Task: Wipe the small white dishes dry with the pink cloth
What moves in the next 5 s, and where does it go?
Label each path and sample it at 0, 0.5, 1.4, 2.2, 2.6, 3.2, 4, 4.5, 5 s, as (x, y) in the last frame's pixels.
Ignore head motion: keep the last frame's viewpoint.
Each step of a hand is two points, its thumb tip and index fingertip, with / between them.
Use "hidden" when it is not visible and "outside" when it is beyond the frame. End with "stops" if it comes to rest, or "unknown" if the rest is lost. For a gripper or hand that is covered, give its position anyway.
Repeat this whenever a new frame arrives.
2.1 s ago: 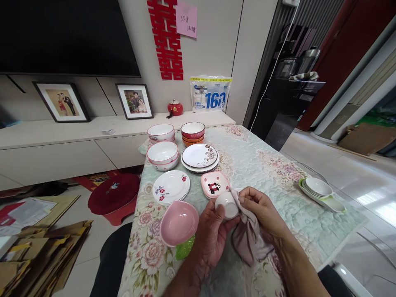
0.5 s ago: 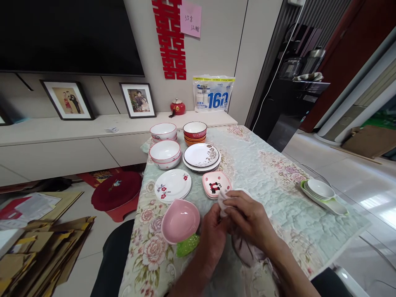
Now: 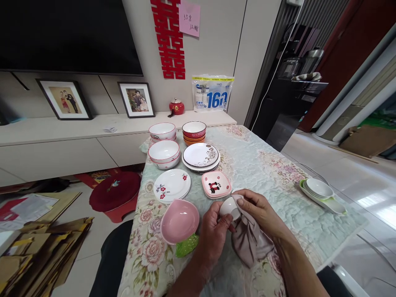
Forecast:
small white dish: (230, 209) (230, 206) (234, 205) (233, 209) (233, 204) (231, 210) (224, 211) (225, 203) (224, 203)
pink cloth: (249, 238) (246, 235) (248, 234) (248, 237) (247, 235) (245, 237) (242, 248) (242, 238) (243, 247)
left hand: (235, 214)/(233, 210) (234, 215)/(233, 213) (235, 214)/(233, 215) (234, 217)/(233, 220) (233, 213)/(233, 217) (231, 217)/(232, 220) (230, 215)/(231, 220) (229, 210)/(228, 213) (228, 209)/(228, 214)
right hand: (238, 199)/(233, 198) (237, 196)/(231, 193) (243, 190)/(237, 195) (239, 195)/(233, 195) (241, 190)/(234, 190) (234, 198)/(228, 195) (228, 208)/(215, 199) (234, 199)/(231, 195) (232, 208)/(230, 213)

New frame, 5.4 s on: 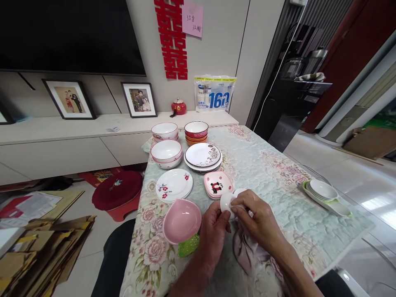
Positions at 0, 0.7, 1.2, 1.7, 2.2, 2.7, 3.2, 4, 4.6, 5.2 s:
pink cloth: (246, 246) (243, 249) (243, 249) (249, 235) (248, 241) (249, 238) (251, 241) (244, 243) (244, 245) (249, 237)
left hand: (232, 209)/(231, 214) (233, 217)/(233, 223) (234, 217)/(235, 221) (235, 211)/(235, 212) (235, 210)/(234, 215) (234, 208)/(233, 207) (240, 212)/(238, 213) (231, 206)/(229, 202) (231, 206)/(230, 203) (226, 201)/(226, 192)
right hand: (235, 204)/(232, 207) (232, 210)/(226, 213) (231, 208)/(227, 215) (244, 193)/(236, 191) (236, 200)/(229, 195) (242, 193)/(234, 190) (240, 198)/(232, 193) (234, 203)/(230, 199) (233, 205)/(228, 207) (242, 198)/(239, 198)

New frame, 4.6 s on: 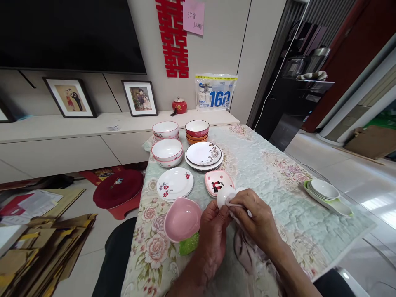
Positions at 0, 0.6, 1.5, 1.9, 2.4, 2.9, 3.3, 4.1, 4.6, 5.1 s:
small white dish: (225, 199) (231, 199) (229, 213) (231, 210) (233, 207) (227, 206) (225, 203) (230, 208) (226, 203) (229, 207)
pink cloth: (245, 244) (250, 236) (243, 244) (245, 245) (244, 237) (245, 242) (246, 248) (248, 244) (249, 247) (249, 241)
left hand: (233, 205)/(231, 202) (228, 200)/(227, 191) (226, 198)/(237, 200) (230, 204)/(231, 190) (235, 207)/(236, 192) (223, 197)/(230, 193) (233, 206)/(226, 191) (228, 200)/(232, 192) (232, 206)/(225, 190) (222, 198)/(224, 186)
right hand: (234, 204)/(230, 205) (244, 197)/(240, 197) (232, 207)/(227, 210) (236, 205)/(233, 210) (237, 199)/(238, 201) (232, 211)/(219, 206) (232, 206)/(226, 209) (235, 209)/(224, 212) (232, 210)/(225, 212) (232, 215)/(228, 212)

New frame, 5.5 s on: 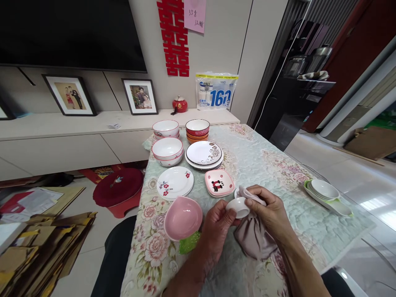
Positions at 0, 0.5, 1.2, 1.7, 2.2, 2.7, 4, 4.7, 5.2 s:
small white dish: (238, 208) (229, 209) (233, 206) (238, 207) (233, 208) (230, 197) (226, 199) (231, 201) (232, 204)
pink cloth: (253, 233) (245, 243) (245, 235) (253, 235) (246, 237) (246, 234) (246, 241) (244, 239) (247, 241)
left hand: (239, 207)/(239, 212) (237, 206)/(236, 211) (236, 210)/(236, 218) (239, 208)/(239, 207) (238, 213)/(237, 215) (234, 205)/(231, 198) (234, 204)/(232, 201) (238, 207)/(236, 205) (239, 208)/(237, 208)
right hand: (245, 200)/(245, 198) (234, 205)/(224, 200) (241, 196)/(234, 193) (246, 191)/(238, 194) (239, 198)/(230, 191) (240, 194)/(231, 191) (238, 201)/(235, 204) stops

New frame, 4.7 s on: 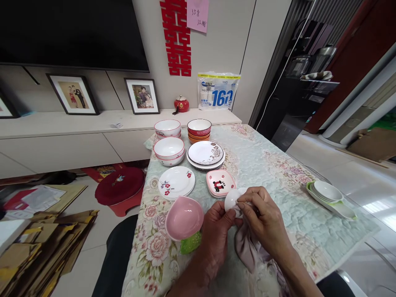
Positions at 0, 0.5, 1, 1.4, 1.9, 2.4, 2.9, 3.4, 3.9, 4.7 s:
small white dish: (233, 202) (234, 205) (237, 202) (233, 209) (237, 213) (234, 205) (235, 204) (235, 207) (235, 208) (238, 213)
pink cloth: (246, 240) (249, 242) (253, 237) (252, 240) (248, 242) (252, 246) stops
left hand: (240, 208)/(238, 206) (241, 209)/(239, 209) (236, 204)/(236, 198) (228, 200)/(230, 193) (232, 202)/(242, 206) (243, 212)/(236, 191) (242, 212)/(237, 191) (240, 208)/(238, 191) (240, 209)/(239, 196) (237, 206)/(244, 203)
right hand: (242, 201)/(238, 203) (242, 201)/(239, 204) (249, 196)/(245, 196) (244, 206)/(235, 205) (239, 209)/(233, 207) (237, 212)/(236, 216) (238, 209)/(237, 212) (238, 212)/(235, 217) (241, 203)/(236, 207) (243, 205)/(236, 207)

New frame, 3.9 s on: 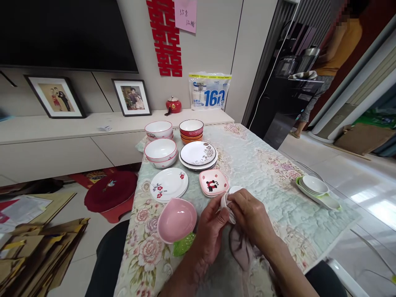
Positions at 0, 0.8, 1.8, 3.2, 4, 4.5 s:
small white dish: (226, 207) (229, 211) (225, 204) (226, 216) (223, 211) (200, 186)
pink cloth: (240, 240) (242, 242) (240, 244) (240, 241) (235, 235) (215, 210)
left hand: (230, 207)/(230, 194) (228, 205)/(235, 202) (235, 214)/(227, 189) (226, 210)/(223, 194) (223, 205)/(227, 205) (195, 187)/(201, 187)
right hand: (232, 202)/(228, 205) (234, 203)/(228, 206) (227, 207)/(227, 213) (230, 205)/(220, 202) (231, 199)/(227, 204) (207, 175)/(201, 177)

